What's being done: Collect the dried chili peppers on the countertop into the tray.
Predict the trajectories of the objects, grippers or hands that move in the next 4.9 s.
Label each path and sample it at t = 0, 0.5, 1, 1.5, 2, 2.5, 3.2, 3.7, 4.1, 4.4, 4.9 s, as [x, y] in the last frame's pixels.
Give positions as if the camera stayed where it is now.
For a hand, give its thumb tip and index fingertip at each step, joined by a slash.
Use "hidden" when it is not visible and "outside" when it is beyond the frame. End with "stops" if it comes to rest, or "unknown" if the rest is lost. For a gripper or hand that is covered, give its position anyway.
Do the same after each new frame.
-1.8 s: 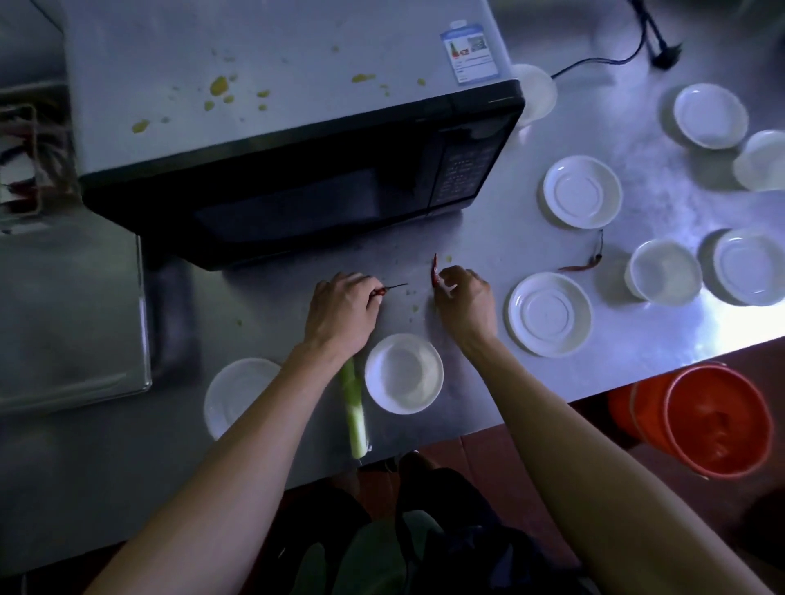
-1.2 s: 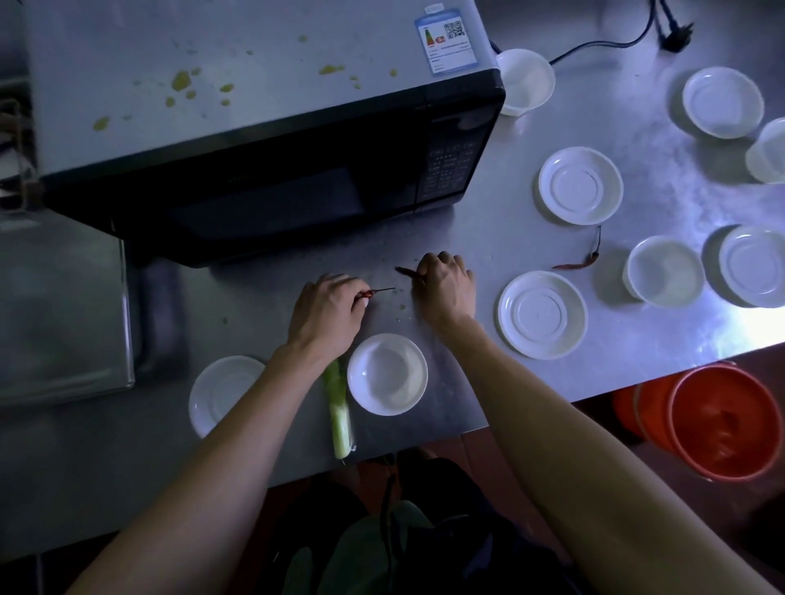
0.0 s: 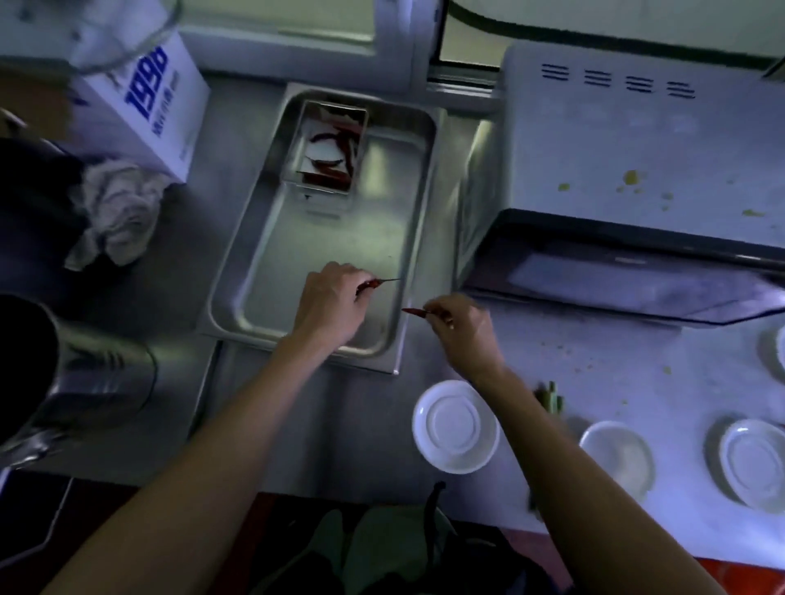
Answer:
dried red chili pepper: [369, 285] [316, 191] hidden hidden hidden hidden hidden hidden hidden hidden hidden
dried red chili pepper: [421, 313] [370, 212] [361, 159] [329, 135] hidden hidden hidden hidden hidden hidden hidden
left hand: [369, 286]/[374, 279] [312, 194]/[320, 187] [322, 152]/[331, 146] [297, 158]/[303, 150] [291, 161]/[297, 154] [316, 180]/[320, 164] [466, 361]/[475, 336] [647, 569]/[654, 533] outside [781, 585]/[779, 553] outside
right hand: [433, 318]/[429, 310] [384, 217]/[379, 208] [371, 164]/[364, 155] [342, 140]/[334, 132] [327, 140]/[323, 140] [348, 175]/[352, 160] [520, 396]/[526, 369] outside outside outside outside

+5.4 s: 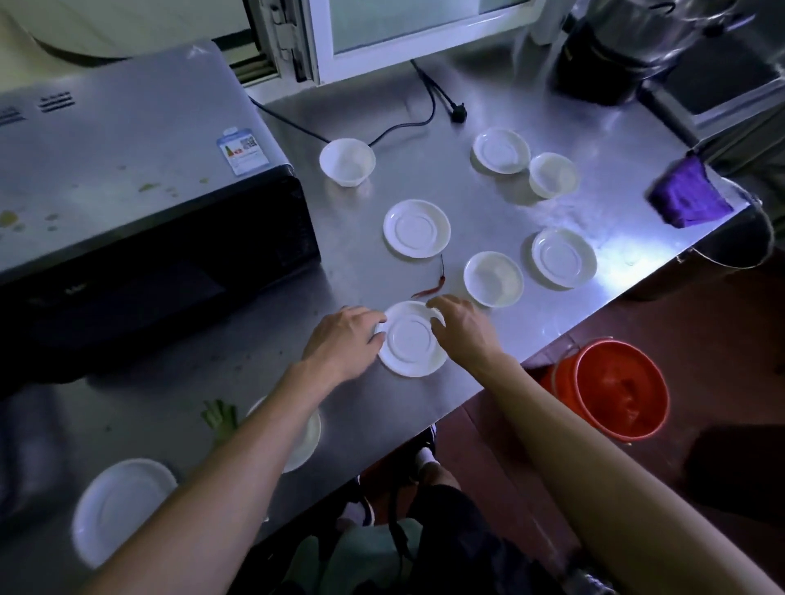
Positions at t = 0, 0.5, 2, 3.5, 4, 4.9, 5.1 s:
dried red chili pepper: [433, 288] [425, 291] [128, 499] outside outside outside outside
left hand: [381, 330]/[383, 315] [398, 317]/[396, 306] [98, 592]/[94, 556] outside outside outside outside
right hand: [438, 318]/[430, 304] [425, 293]/[431, 293] [135, 502]/[125, 499] outside outside outside outside

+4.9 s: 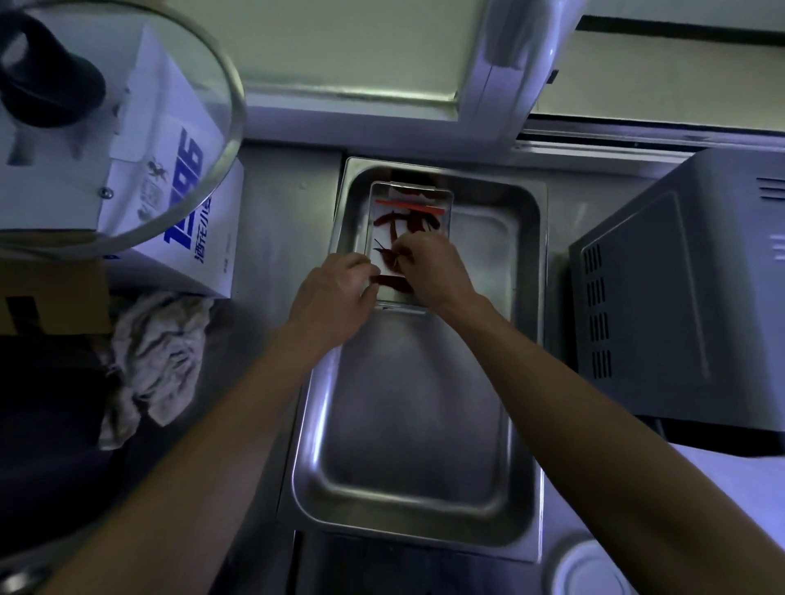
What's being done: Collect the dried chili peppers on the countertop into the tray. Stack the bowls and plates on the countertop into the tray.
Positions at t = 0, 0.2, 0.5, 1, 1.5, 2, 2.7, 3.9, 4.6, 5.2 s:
left hand: [370, 286]/[372, 273] [370, 293]/[372, 277] [397, 333]/[400, 309] [521, 465]/[528, 435] outside outside outside outside outside outside
right hand: [405, 255]/[399, 258] [413, 260]/[406, 262] [450, 319]/[446, 297] [574, 506]/[574, 477] outside outside outside outside outside outside

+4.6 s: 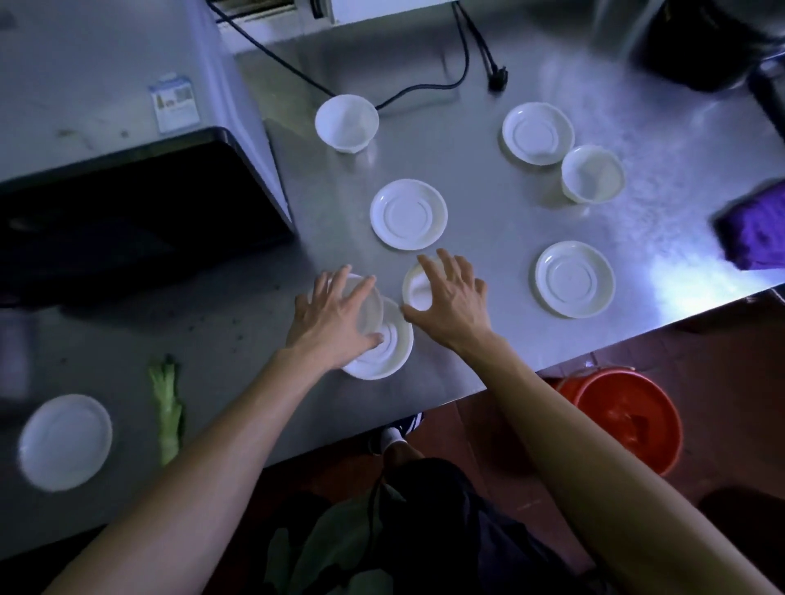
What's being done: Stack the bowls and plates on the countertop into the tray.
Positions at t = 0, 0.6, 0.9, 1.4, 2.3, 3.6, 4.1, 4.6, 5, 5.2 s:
small white bowl: [356, 304] [145, 470] outside outside outside outside outside hidden hidden hidden
small white bowl: [430, 286] [258, 412] [86, 520] outside outside outside outside outside outside outside
left hand: [383, 334]/[370, 271] [194, 494]/[145, 428] outside outside outside outside outside outside outside outside
right hand: [401, 308]/[424, 257] [222, 453]/[227, 378] [61, 574]/[38, 493] outside outside outside outside outside outside outside

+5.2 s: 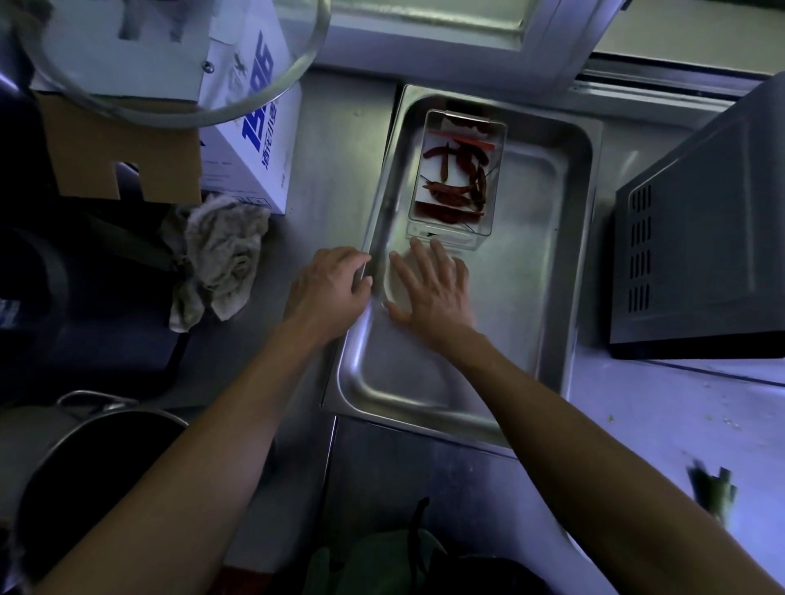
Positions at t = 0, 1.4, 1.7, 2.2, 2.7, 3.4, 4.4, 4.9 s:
left hand: [363, 280]/[363, 259] [586, 457]/[585, 414] [651, 502]/[650, 453] outside outside outside outside outside
right hand: [387, 304]/[399, 255] [666, 475]/[665, 429] [736, 549]/[754, 499] outside outside outside outside outside

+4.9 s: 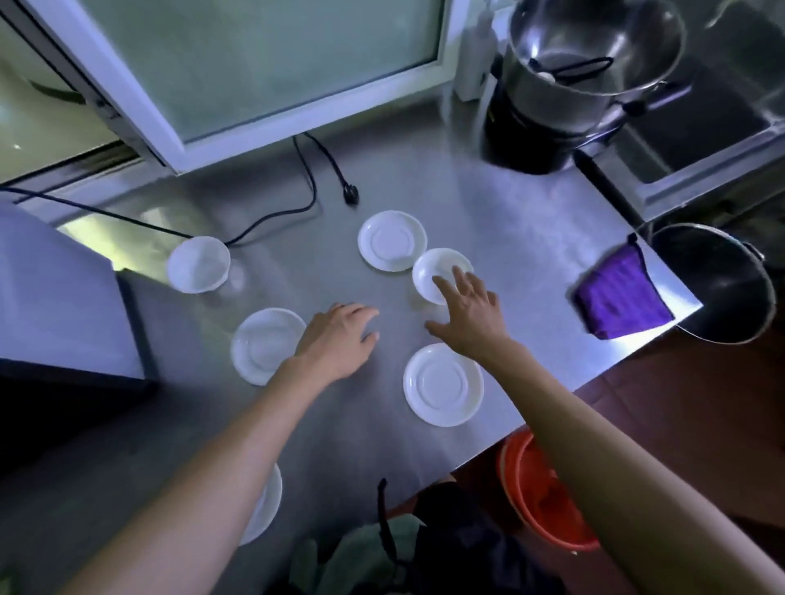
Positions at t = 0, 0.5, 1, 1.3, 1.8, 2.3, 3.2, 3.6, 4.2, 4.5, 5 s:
small white bowl: [442, 275] [436, 274] [375, 266] [311, 258] [268, 249] [274, 246] [200, 350] [23, 562] outside outside outside
small white bowl: [199, 265] [199, 265] [199, 265] [199, 265] [204, 260] [208, 273] [136, 419] outside outside outside outside
left hand: [375, 329]/[374, 307] [372, 314]/[365, 297] [332, 306]/[323, 290] [256, 290]/[245, 271] [234, 273]/[203, 236] [240, 287]/[206, 244] [187, 426]/[120, 382] outside outside outside outside
right hand: [428, 323]/[439, 276] [421, 304]/[425, 252] [363, 299]/[362, 244] [298, 289]/[295, 233] [256, 280]/[255, 229] [262, 279]/[259, 224] [199, 399]/[167, 329] outside outside outside outside

